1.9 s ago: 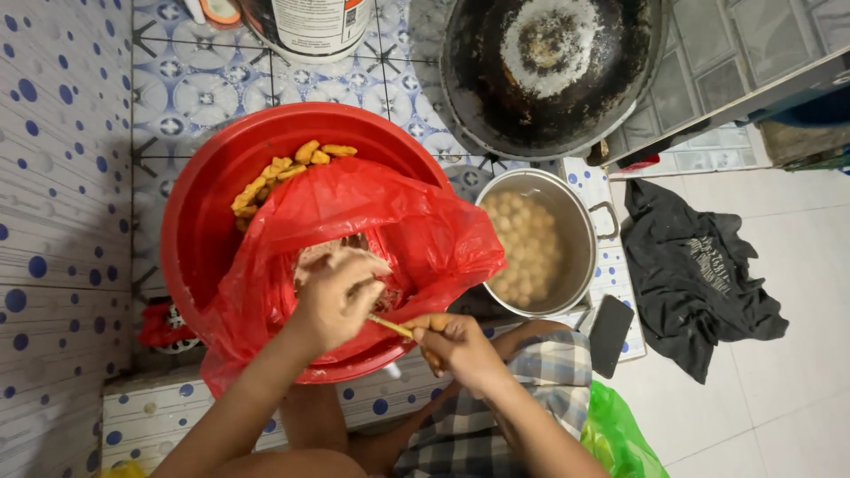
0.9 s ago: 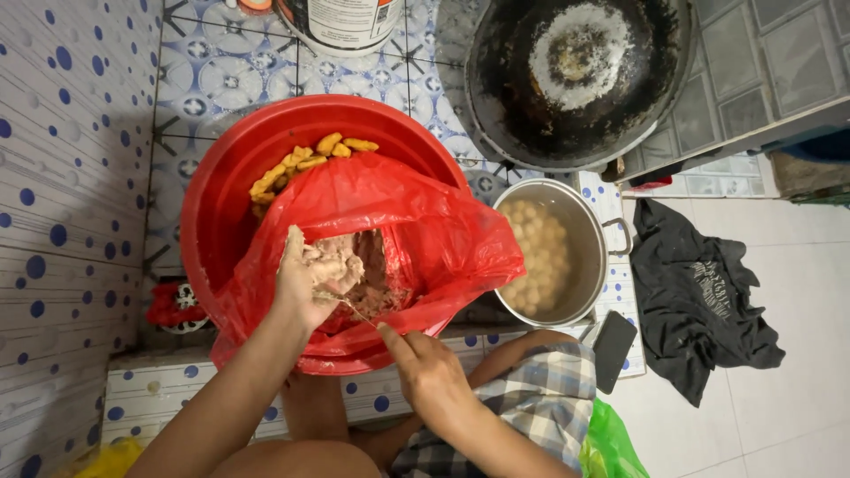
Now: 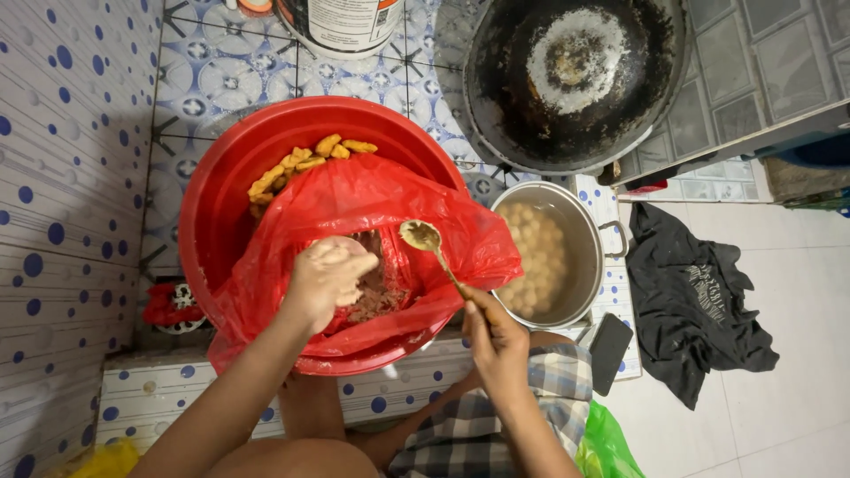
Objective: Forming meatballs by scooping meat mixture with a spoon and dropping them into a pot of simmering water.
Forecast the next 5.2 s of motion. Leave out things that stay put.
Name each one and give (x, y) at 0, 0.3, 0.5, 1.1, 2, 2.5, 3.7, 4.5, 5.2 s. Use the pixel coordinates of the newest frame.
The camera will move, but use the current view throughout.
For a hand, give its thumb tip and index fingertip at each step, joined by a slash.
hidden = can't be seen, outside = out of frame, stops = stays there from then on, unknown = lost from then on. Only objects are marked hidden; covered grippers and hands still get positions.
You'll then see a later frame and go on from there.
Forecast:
gold metal spoon: (444, 264) (454, 264) (456, 262) (455, 261) (455, 261) (417, 268) (583, 261) (574, 261) (456, 261)
raw meatball: hidden (346, 261) (349, 261) (357, 263) (359, 265) (361, 266) (568, 236) hidden hidden
left hand: (366, 258)/(359, 252) (381, 279)/(364, 266) (371, 253)/(367, 271) (391, 280)/(373, 276) (368, 248)/(379, 265) (394, 282)/(377, 276) (361, 285)/(349, 287) (359, 288)/(342, 300) (333, 220)/(382, 241)
right hand: (467, 309)/(461, 286) (475, 305)/(469, 284) (477, 304)/(471, 283) (477, 302)/(471, 282) (479, 302)/(471, 282) (454, 317)/(445, 292) (595, 290)/(590, 278) (587, 278)/(581, 272) (490, 303)/(482, 293)

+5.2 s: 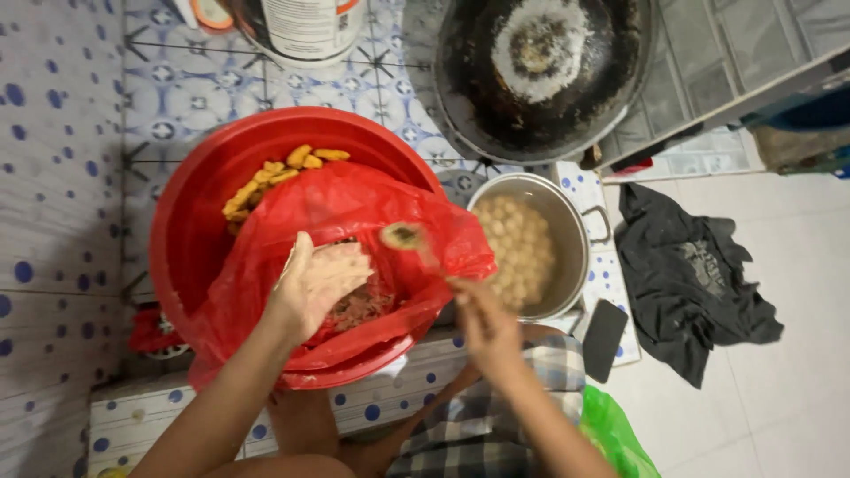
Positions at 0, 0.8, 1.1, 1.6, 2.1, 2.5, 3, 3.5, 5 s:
gold metal spoon: (429, 259) (371, 289) (396, 270) (393, 275) (403, 266) (391, 267) (378, 280) (378, 276) (385, 293)
left hand: (299, 228)/(354, 245) (259, 233)/(323, 221) (345, 285)/(374, 251) (325, 290)/(353, 262) (330, 281)/(345, 249) (332, 294)/(361, 261) (337, 313)/(362, 307) (339, 310)/(372, 306) (324, 318)/(346, 321)
right hand: (466, 298)/(458, 288) (399, 323)/(388, 307) (420, 296)/(408, 287) (418, 300)/(405, 291) (429, 296)/(415, 284) (428, 293)/(414, 290) (412, 299)/(404, 291) (416, 302)/(405, 291) (408, 323)/(398, 310)

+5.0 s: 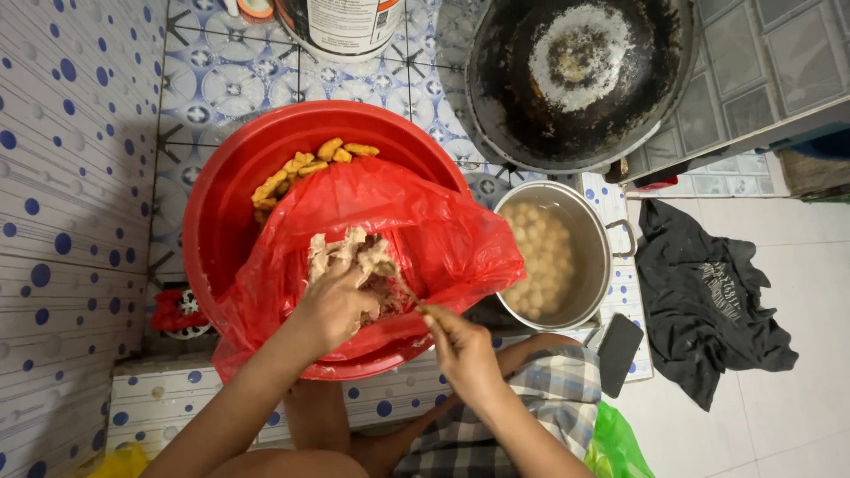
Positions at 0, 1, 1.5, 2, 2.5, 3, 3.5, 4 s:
gold metal spoon: (406, 291) (423, 287) (416, 292) (414, 277) (443, 262) (386, 305) (387, 306) (399, 305)
left hand: (342, 312)/(364, 316) (369, 295)/(386, 310) (349, 278)/(372, 262) (354, 285)/(384, 269) (354, 290)/(371, 259) (306, 227)/(336, 208) (318, 237)/(330, 205) (307, 226)/(320, 202)
right hand: (427, 323)/(419, 309) (449, 312)/(435, 307) (440, 324)/(426, 318) (435, 306)/(425, 303) (463, 293)/(452, 287) (409, 338)/(401, 322) (406, 343)/(397, 331) (424, 327)/(407, 330)

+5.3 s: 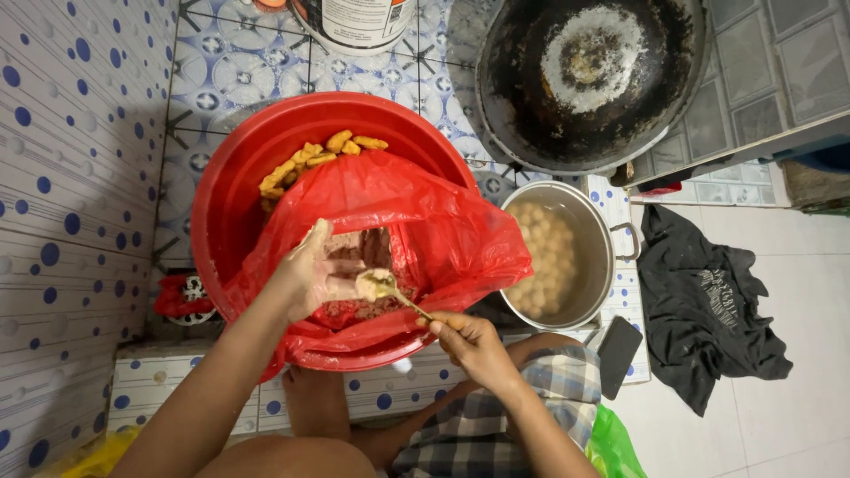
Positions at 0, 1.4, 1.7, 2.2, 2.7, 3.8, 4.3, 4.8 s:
gold metal spoon: (408, 303) (407, 293) (402, 300) (400, 302) (402, 295) (393, 275) (398, 248) (409, 266)
left hand: (315, 221)/(325, 226) (356, 289)/(384, 267) (334, 289)/(363, 248) (347, 292)/(386, 273) (332, 285)/(365, 249) (361, 296)/(369, 294) (360, 319)/(387, 310) (274, 213)/(312, 195)
right hand: (436, 325)/(423, 316) (424, 309)/(418, 304) (424, 313)/(414, 313) (423, 313)/(413, 310) (425, 309)/(418, 305) (419, 297)/(410, 291) (429, 265)/(421, 259) (431, 288)/(421, 284)

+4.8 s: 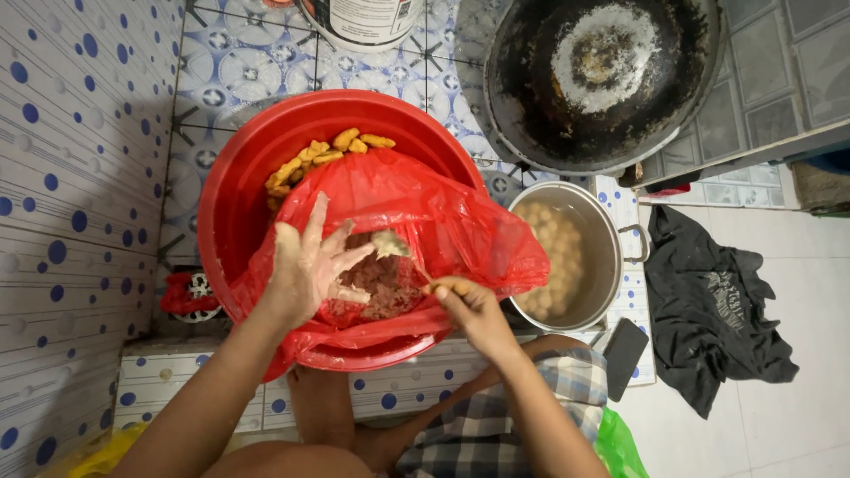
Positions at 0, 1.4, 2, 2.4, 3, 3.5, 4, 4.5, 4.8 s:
gold metal spoon: (417, 268) (429, 264) (378, 303) (428, 264) (413, 278) (405, 279) (403, 300) (414, 292) (380, 295)
left hand: (284, 213)/(321, 195) (240, 233)/(282, 186) (308, 254)/(310, 191) (255, 233)/(306, 204) (237, 228)/(310, 196) (277, 244)/(320, 192) (278, 217)/(345, 196) (292, 223)/(381, 226) (306, 220)/(391, 225)
right hand: (439, 290)/(429, 287) (442, 292)/(427, 292) (410, 333)/(391, 328) (440, 298)/(420, 293) (423, 307)/(403, 304) (428, 310)/(411, 301) (422, 339)/(409, 328) (430, 327)/(419, 315) (403, 333)/(396, 309)

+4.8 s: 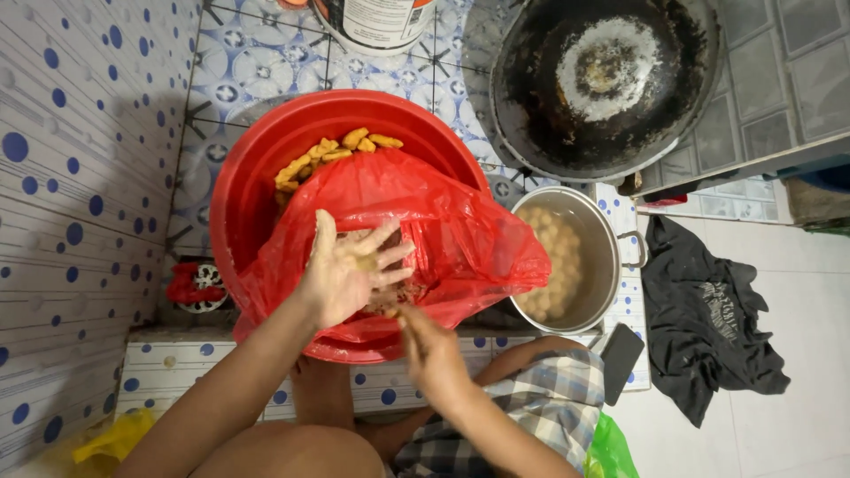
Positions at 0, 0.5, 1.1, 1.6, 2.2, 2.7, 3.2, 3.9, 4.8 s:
gold metal spoon: (385, 291) (393, 289) (378, 293) (368, 306) (400, 288) (401, 282) (388, 301) (412, 287) (417, 292)
left hand: (317, 214)/(398, 224) (323, 216)/(398, 225) (336, 223)/(398, 236) (327, 222)/(393, 235) (378, 291)/(370, 209) (355, 249)/(328, 186) (344, 257)/(336, 190) (354, 252)/(330, 187) (287, 186)/(311, 167)
right hand: (406, 329)/(400, 305) (409, 322)/(400, 299) (391, 319)/(378, 305) (399, 333)/(384, 315) (430, 314)/(410, 318) (424, 324)/(411, 303) (409, 332)/(394, 327) (430, 314)/(414, 315) (436, 322)/(419, 319)

